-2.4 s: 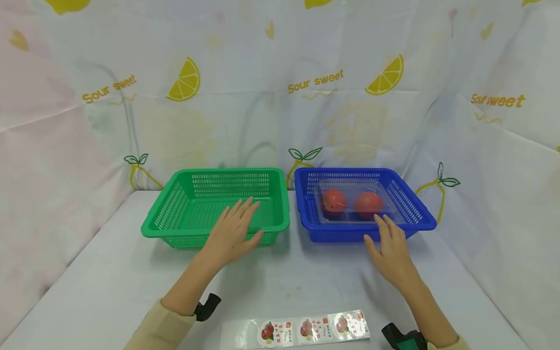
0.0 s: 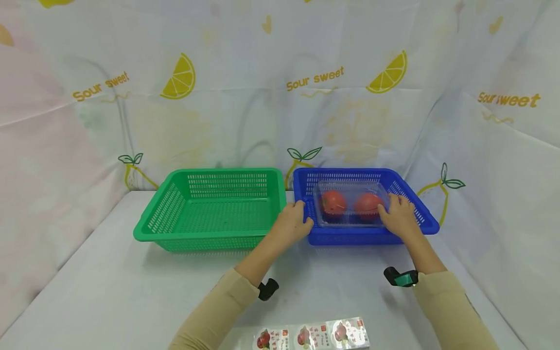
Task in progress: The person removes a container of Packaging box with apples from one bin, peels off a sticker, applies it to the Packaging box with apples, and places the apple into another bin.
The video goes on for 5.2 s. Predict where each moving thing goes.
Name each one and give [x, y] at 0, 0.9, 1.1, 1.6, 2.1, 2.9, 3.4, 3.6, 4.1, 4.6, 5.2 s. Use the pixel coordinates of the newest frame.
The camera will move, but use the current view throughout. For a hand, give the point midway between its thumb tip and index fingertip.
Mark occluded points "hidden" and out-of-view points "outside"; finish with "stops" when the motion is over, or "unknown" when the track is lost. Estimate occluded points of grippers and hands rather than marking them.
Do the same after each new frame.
clear plastic box with two red fruits: [354, 203] [354, 203] [354, 203] [354, 205] [354, 205] [354, 203] [351, 202] [352, 202] [353, 199] [358, 192] [359, 189]
right hand: [383, 200] [388, 202] [387, 205] [389, 206] [389, 207] [384, 203] [382, 198] [383, 198] [384, 198] [392, 191] [396, 187]

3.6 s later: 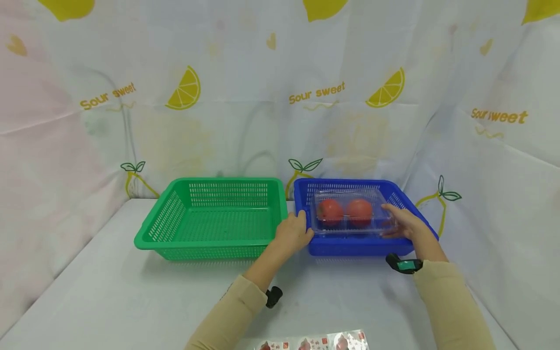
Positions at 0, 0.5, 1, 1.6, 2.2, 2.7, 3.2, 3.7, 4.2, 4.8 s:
clear plastic box with two red fruits: [352, 211] [353, 208] [358, 201] [359, 198] [361, 196] [358, 199] [352, 213] [336, 227] [319, 241] [305, 265]
left hand: [301, 225] [301, 226] [301, 225] [302, 225] [303, 224] [298, 216] [278, 212] [257, 241] [245, 263] [241, 280]
right hand: [383, 208] [383, 208] [392, 201] [395, 197] [401, 194] [398, 202] [398, 214] [380, 226] [360, 232] [349, 247]

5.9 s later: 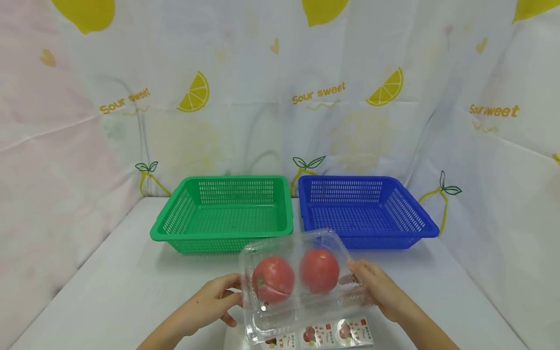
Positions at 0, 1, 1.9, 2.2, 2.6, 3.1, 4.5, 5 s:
left hand: [245, 292] [244, 285] [240, 279] [238, 278] [236, 294] [232, 322] [237, 338] [239, 347]
right hand: [344, 270] [339, 284] [336, 284] [335, 284] [337, 286] [347, 276] [279, 339] [272, 346]

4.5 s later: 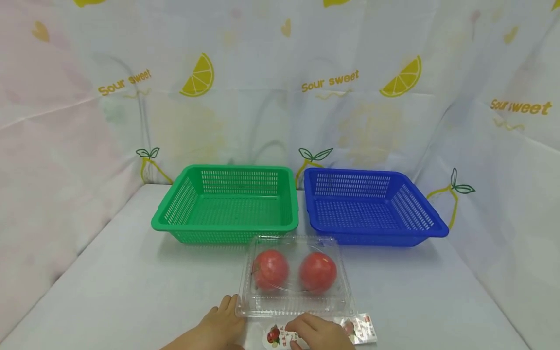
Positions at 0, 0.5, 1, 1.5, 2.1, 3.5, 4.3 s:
fruit label sticker: [279, 336] [278, 343] [281, 347] hidden hidden hidden [316, 329]
left hand: [239, 332] [241, 342] outside outside outside outside [242, 343]
right hand: [282, 337] [275, 344] outside outside outside [299, 339] [307, 325]

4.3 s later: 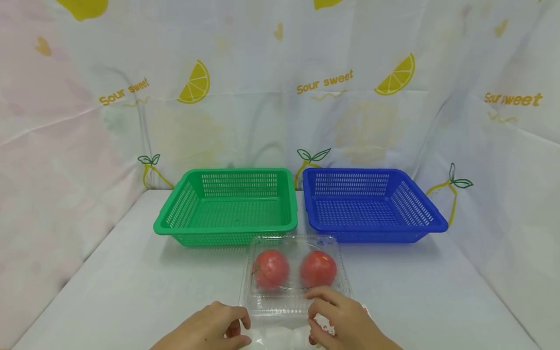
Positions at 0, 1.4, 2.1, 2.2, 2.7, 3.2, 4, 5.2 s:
fruit label sticker: [316, 326] [295, 262] [296, 256] [296, 255] [291, 250] [292, 250] [293, 255] [294, 261]
left hand: [244, 342] [279, 267] [283, 254] [282, 253] [278, 248] [279, 248] [278, 249] [277, 255]
right hand: [306, 322] [308, 262] [310, 252] [310, 252] [309, 251] [304, 252] [304, 250] [304, 259]

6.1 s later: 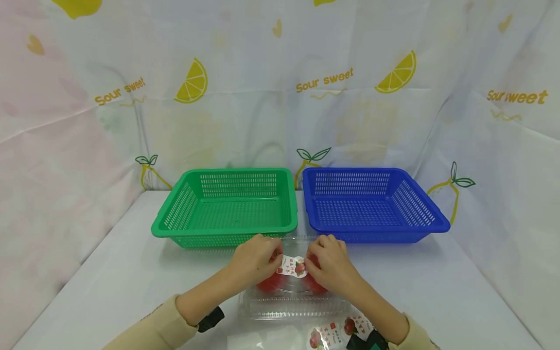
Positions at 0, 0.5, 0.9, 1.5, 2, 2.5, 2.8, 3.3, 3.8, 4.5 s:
left hand: [274, 259] [272, 259] [272, 260] [274, 261] [280, 270] [287, 282] [289, 285] [289, 286] [282, 290] [280, 291]
right hand: [304, 263] [304, 262] [303, 261] [303, 261] [293, 268] [288, 276] [289, 280] [288, 282] [293, 283] [297, 281]

